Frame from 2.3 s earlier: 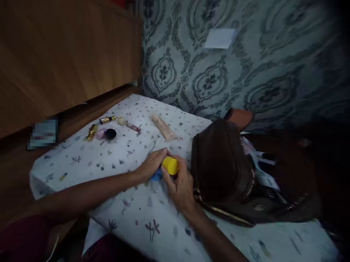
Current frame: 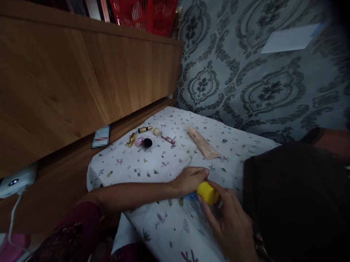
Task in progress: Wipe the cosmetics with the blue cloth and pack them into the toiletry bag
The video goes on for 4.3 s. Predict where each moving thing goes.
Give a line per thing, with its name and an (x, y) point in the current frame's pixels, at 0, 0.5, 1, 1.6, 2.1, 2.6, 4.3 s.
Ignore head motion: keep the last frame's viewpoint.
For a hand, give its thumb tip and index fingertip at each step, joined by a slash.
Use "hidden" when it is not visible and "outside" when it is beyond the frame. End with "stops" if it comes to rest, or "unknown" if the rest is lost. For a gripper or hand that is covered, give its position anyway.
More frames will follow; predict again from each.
small bottle with yellow cap: (207, 192) (206, 193) (208, 193) (213, 192) (221, 194) (237, 205) hidden
blue cloth: (191, 196) (191, 196) (191, 197) (194, 196) (205, 203) (203, 198) (304, 218)
left hand: (211, 170)/(205, 182) (213, 170)/(205, 182) (216, 172)/(206, 181) (216, 172)/(207, 182) (222, 180)/(211, 189) (218, 175)/(212, 185) (337, 231)/outside
right hand: (204, 196)/(207, 184) (203, 196)/(205, 182) (201, 196)/(207, 183) (206, 195)/(212, 187) (213, 192)/(219, 194) (220, 202)/(234, 195) unknown

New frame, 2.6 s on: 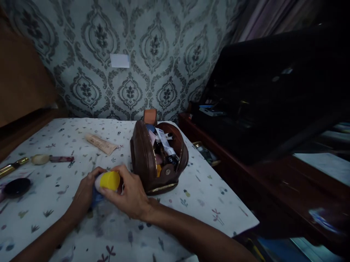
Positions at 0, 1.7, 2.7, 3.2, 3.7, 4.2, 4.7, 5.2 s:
small bottle with yellow cap: (109, 181) hidden (157, 150) stops
blue cloth: (97, 194) (133, 162) (125, 166) hidden hidden hidden hidden (99, 179)
pink lip gloss tube: (62, 159) (62, 159) (62, 159) (62, 159) (68, 159) (67, 160) (88, 159) (109, 179)
left hand: (97, 168)/(106, 176) (139, 160)/(147, 151) (126, 166)/(130, 156) (85, 160)/(89, 157) (56, 164)/(67, 157) (57, 162)/(64, 159) (81, 162)/(85, 159) (101, 184)/(106, 173)

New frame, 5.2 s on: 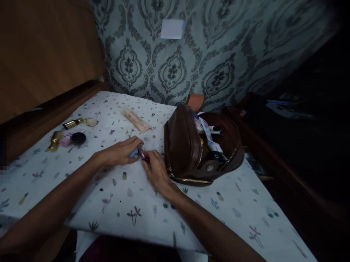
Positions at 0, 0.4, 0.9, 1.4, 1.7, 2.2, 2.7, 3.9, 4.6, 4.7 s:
blue cloth: (135, 152) (132, 145) (143, 155) (135, 145) stops
left hand: (136, 156)/(141, 149) (131, 146)/(133, 147) (139, 154)/(143, 156) (133, 146)/(138, 146) (134, 147)/(139, 148) (135, 149)/(139, 151) (133, 148)/(138, 148) (133, 147)/(139, 146) (133, 149)/(138, 149) (133, 149)/(137, 150)
right hand: (144, 160)/(141, 156) (144, 162)/(146, 148) (144, 162)/(149, 144) (146, 159)/(144, 158) (146, 158)/(143, 159) (145, 158)/(145, 148) (144, 162)/(143, 155) (144, 158)/(144, 153) stops

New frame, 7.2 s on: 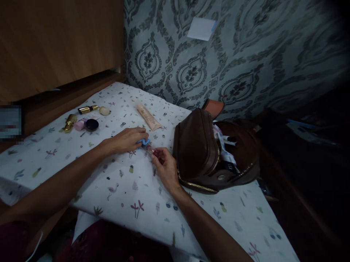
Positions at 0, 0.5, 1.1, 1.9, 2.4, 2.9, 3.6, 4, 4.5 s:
blue cloth: (144, 142) (145, 142) (145, 143) (144, 141) (143, 142) (143, 142) (147, 145) (152, 150) (160, 158)
pink lip gloss tube: (152, 150) (152, 150) (152, 151) (153, 150) (153, 149) (153, 150) (156, 155) (247, 156) (273, 164)
left hand: (141, 142)/(144, 143) (142, 143)/(146, 144) (142, 144)/(146, 145) (140, 143)/(143, 144) (140, 143)/(143, 144) (141, 143)/(144, 144) (149, 148)/(147, 148) (152, 150)/(154, 151) (160, 157)/(167, 155)
right hand: (152, 155)/(153, 153) (154, 153)/(153, 151) (153, 153)/(152, 149) (154, 152)/(154, 151) (153, 153)/(154, 151) (155, 154)/(154, 151) (158, 162)/(155, 155) (256, 173)/(260, 160) (283, 174)/(279, 165)

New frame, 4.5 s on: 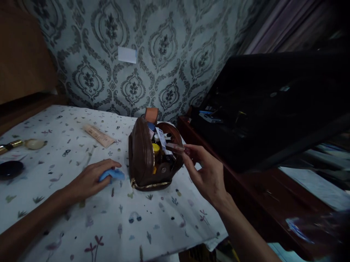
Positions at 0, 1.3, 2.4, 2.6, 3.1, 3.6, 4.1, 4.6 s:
blue cloth: (112, 175) (117, 186) (91, 159) (87, 151) (70, 144) (54, 141) (54, 141) (92, 166)
pink lip gloss tube: (178, 148) hidden (170, 146) stops
left hand: (110, 173)/(119, 168) (115, 183)/(120, 186) (87, 159)/(91, 159) (82, 151)/(86, 150) (63, 146)/(67, 145) (47, 143)/(52, 138) (55, 144)/(59, 139) (98, 165)/(93, 169)
right hand: (183, 153)/(182, 148) (166, 153)/(160, 153) (100, 184)/(96, 176) (93, 184)/(95, 170) (98, 183)/(99, 170) (99, 183)/(98, 171) (98, 183)/(98, 172) (98, 180)/(101, 165)

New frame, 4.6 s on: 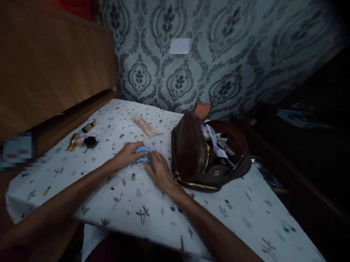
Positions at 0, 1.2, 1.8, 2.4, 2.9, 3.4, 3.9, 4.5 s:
small cream-colored jar: hidden hidden (147, 160) (153, 154) (149, 155) (151, 154) stops
left hand: (148, 152)/(143, 154) (150, 160)/(147, 160) (146, 149)/(139, 157) (147, 149)/(151, 150) (146, 147)/(151, 147) (151, 160)/(153, 149) (149, 156)/(155, 150) (150, 158)/(150, 149)
right hand: (145, 164)/(148, 153) (143, 166)/(150, 149) (146, 166)/(147, 152) (147, 158)/(151, 151) (146, 159)/(150, 149) (153, 152)/(152, 152) (154, 150)/(155, 156) (154, 150)/(154, 154)

